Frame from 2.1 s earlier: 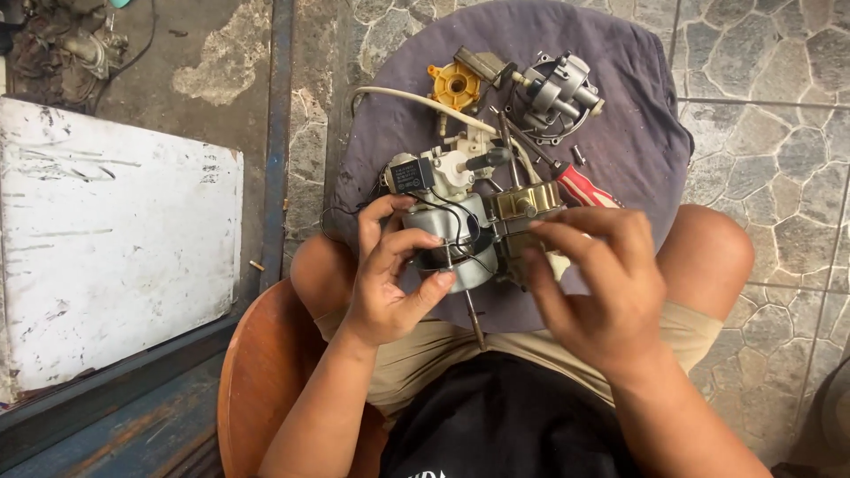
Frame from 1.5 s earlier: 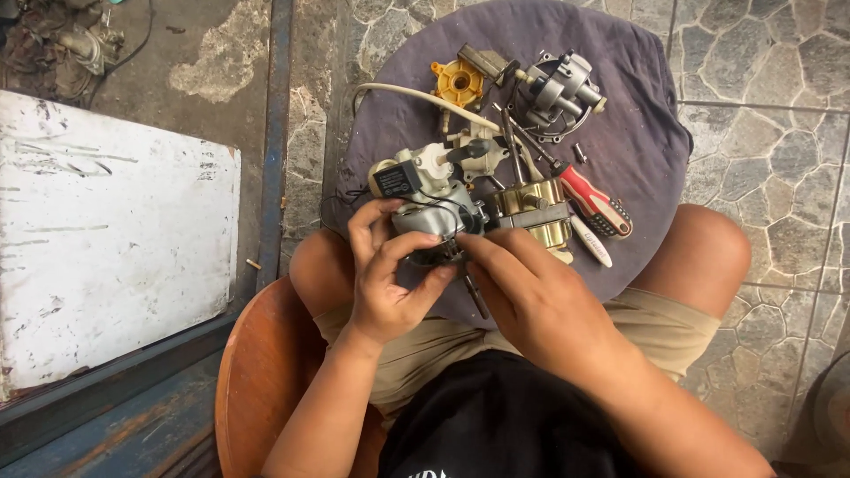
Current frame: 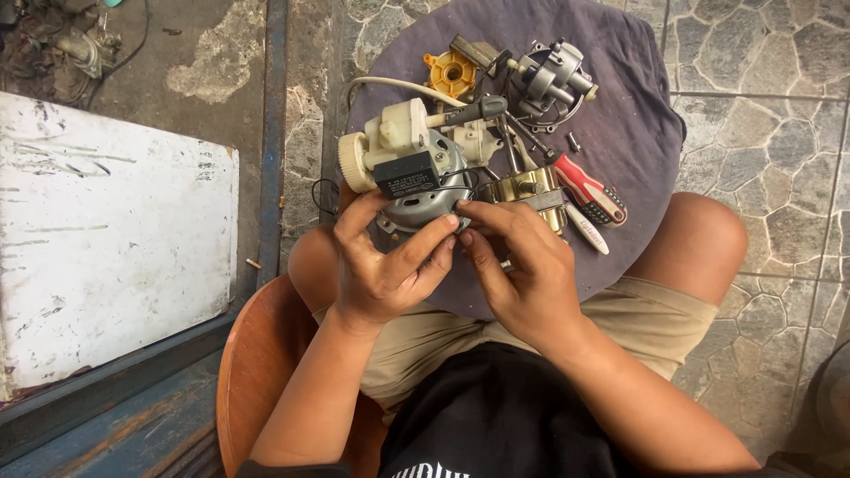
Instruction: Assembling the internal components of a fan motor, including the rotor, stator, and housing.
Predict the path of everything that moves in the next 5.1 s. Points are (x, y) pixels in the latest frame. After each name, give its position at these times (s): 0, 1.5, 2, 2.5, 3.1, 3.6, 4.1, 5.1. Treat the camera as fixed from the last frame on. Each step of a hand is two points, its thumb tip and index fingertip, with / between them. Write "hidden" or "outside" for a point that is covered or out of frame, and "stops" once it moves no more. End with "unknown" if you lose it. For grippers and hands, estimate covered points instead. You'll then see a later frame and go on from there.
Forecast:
silver fan motor with cream gearbox and black capacitor: (414, 186) (410, 178) (430, 196) (438, 188) (435, 185) stops
small metal bolt: (574, 142) hidden hidden hidden (589, 202) (481, 257) (469, 263) (468, 255)
left hand: (445, 229)/(453, 224) (443, 225)/(441, 218) (453, 244)/(436, 224) (458, 232)/(450, 212) (459, 242)/(432, 191) (475, 269)/(475, 249) (461, 266)/(461, 256) (461, 260)/(457, 251)
right hand: (473, 230)/(462, 206) (566, 140)/(571, 133) (573, 143)/(574, 132) (584, 154)/(590, 151) (592, 213)/(604, 198) (489, 269)/(507, 259) (476, 272)/(477, 260) (480, 270)/(476, 261)

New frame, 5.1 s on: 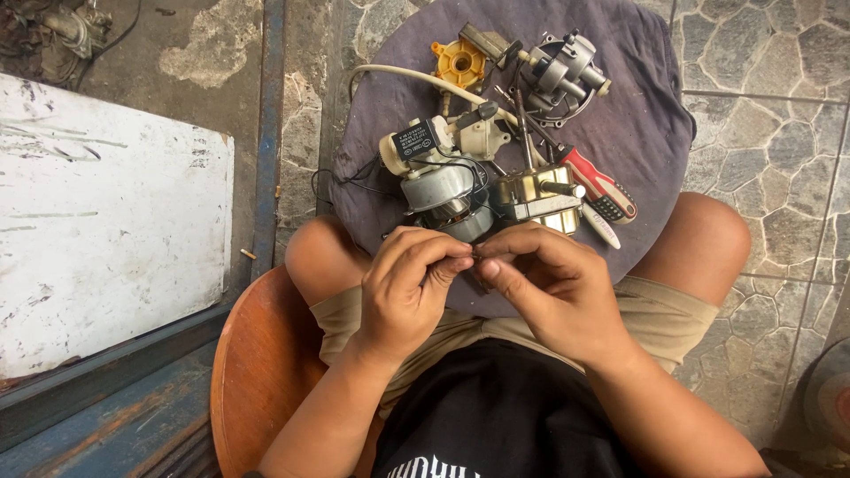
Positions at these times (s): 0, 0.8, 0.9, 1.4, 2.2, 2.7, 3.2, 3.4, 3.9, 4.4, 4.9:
tiny silver nut: hidden hidden hidden hidden (450, 215) (475, 228) hidden hidden hidden hidden hidden
left hand: (468, 257)/(464, 248) (467, 246)/(466, 257) (464, 244)/(461, 270) (469, 234)/(473, 258) (442, 224)/(442, 207) (462, 236)/(478, 229) (465, 230)/(442, 190) (466, 222)/(451, 195) (466, 224)/(448, 200) stops
right hand: (488, 268)/(483, 258) (477, 264)/(477, 263) (478, 266)/(481, 266) (485, 265)/(485, 269) (524, 235)/(533, 229) (488, 232)/(487, 195) (522, 166)/(511, 156) (507, 180)/(485, 167) (495, 163)/(495, 171) (488, 173)/(511, 172) (504, 143)/(465, 133)

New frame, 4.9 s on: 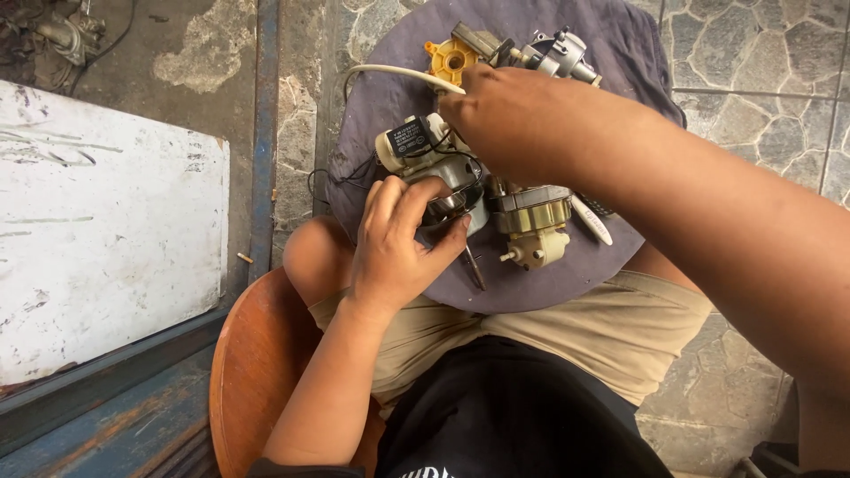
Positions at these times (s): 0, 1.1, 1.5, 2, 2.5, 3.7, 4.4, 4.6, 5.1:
small metal bolt: hidden hidden hidden hidden hidden (513, 242) (488, 246) (481, 247) (482, 221)
left hand: (461, 216)/(443, 191) (463, 217)/(445, 193) (466, 218)/(448, 195) (463, 221)/(445, 198) (463, 222)/(445, 201) (435, 218)/(428, 189) (477, 261)/(487, 252) (473, 241)/(474, 229) (447, 180)/(430, 191)
right hand: (504, 136)/(465, 127) (469, 159)/(485, 152) (485, 131)/(471, 138) (504, 97)/(506, 116) (515, 150)/(509, 146) (508, 267)/(539, 235) (489, 282)/(519, 264) (491, 268)/(491, 257) (499, 227)/(485, 232)

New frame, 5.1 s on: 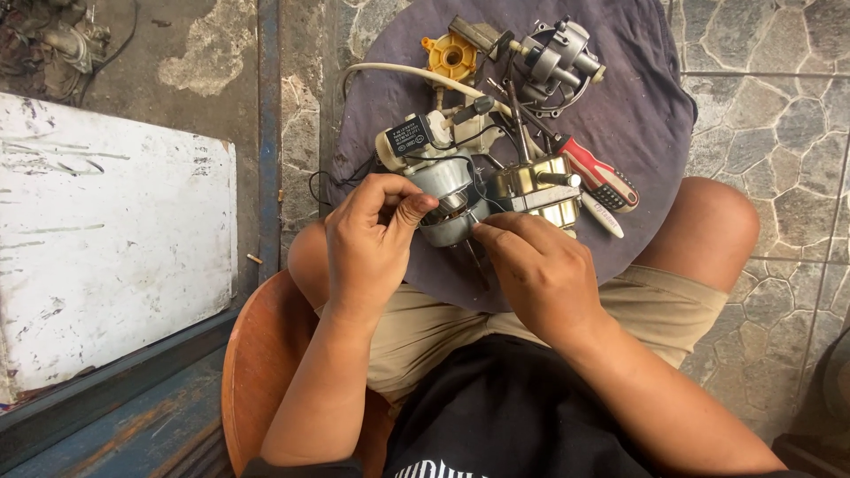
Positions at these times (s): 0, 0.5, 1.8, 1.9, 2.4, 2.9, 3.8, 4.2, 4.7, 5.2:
small metal bolt: (474, 222) (465, 211) (458, 201) (459, 200) (459, 204) (461, 204) (462, 200) (461, 200) hidden hidden
left hand: (435, 181)/(419, 193) (438, 185)/(441, 175) (443, 199)/(444, 188) (444, 199)/(445, 188) (448, 202)/(450, 190) (448, 196)/(448, 191) (451, 196)/(451, 192) (450, 194)/(452, 189) (447, 195)/(452, 190) (440, 199)/(445, 197)
right hand: (491, 227)/(477, 232) (482, 226)/(469, 222) (475, 221)/(478, 205) (474, 222)/(477, 206) (477, 222)/(480, 212) (474, 222)/(477, 212) (485, 217)/(481, 212) (479, 213)/(479, 209) (476, 212)/(475, 208) (476, 210)/(462, 190)

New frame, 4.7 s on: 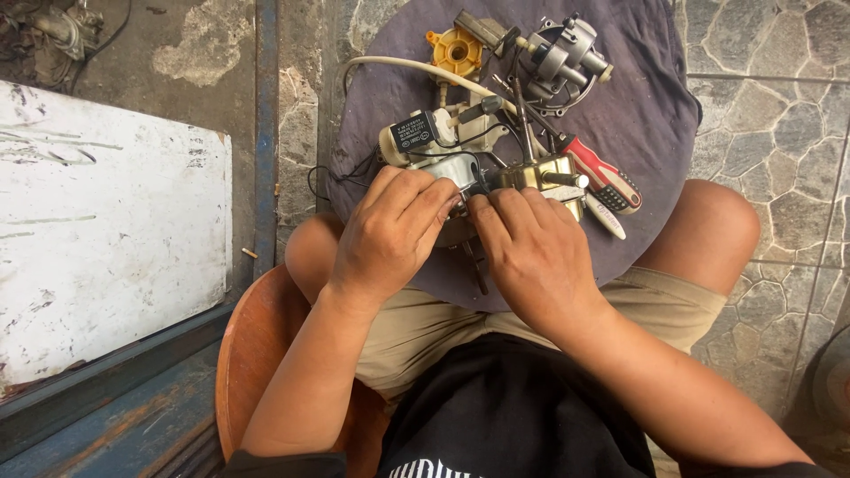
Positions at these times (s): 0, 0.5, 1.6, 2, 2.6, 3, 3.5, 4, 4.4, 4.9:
tiny silver nut: hidden hidden hidden (448, 216) (449, 220) (456, 231) (476, 235) (515, 259) hidden hidden
left hand: (453, 191)/(458, 187) (446, 195)/(451, 193) (465, 216)/(461, 211) (446, 218)/(441, 213) (444, 224)/(440, 216) (449, 234)/(449, 229) (469, 238)/(459, 227) (480, 251)/(439, 151) (470, 247)/(438, 154) (464, 247)/(431, 178)
right hand: (482, 210)/(480, 205) (483, 207)/(468, 186) (487, 204)/(479, 187) (484, 207)/(476, 187) (484, 208)/(476, 193) (470, 246)/(461, 228) (482, 236)/(480, 232) (522, 260)/(525, 252) (493, 242)/(491, 175) (506, 228)/(467, 157)

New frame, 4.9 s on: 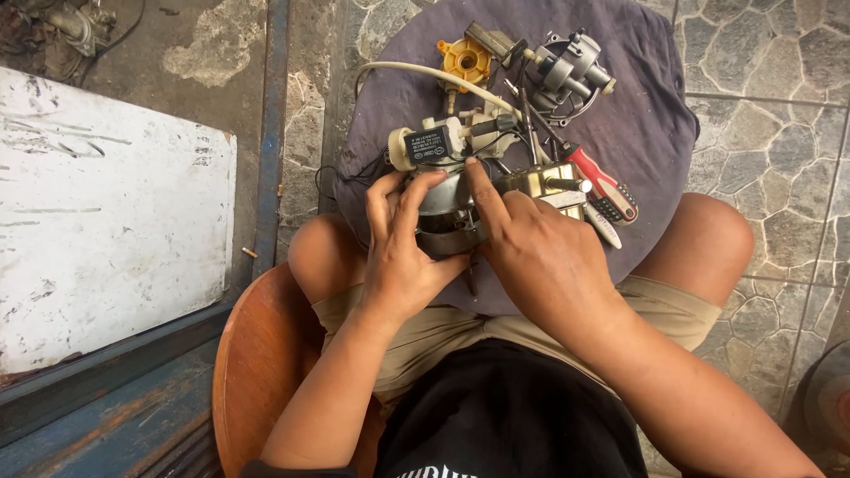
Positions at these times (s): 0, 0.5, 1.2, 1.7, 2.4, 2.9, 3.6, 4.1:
silver fan motor with cream gearbox and black capacitor: (441, 183) (441, 178) (436, 183) (433, 187) (423, 183) (429, 172) (427, 167) (425, 166)
left hand: (469, 249)/(441, 180) (474, 240)/(435, 173) (476, 234)/(434, 181) (468, 229)/(430, 187) (453, 211)/(423, 217) (454, 215)/(438, 204) (452, 210)/(437, 193) (448, 205)/(435, 190)
right hand: (512, 232)/(476, 161) (481, 245)/(501, 215) (482, 235)/(487, 227) (498, 248)/(505, 247) (525, 242)/(538, 259) (550, 198)/(511, 215) (506, 189)/(504, 213) (491, 189)/(503, 217)

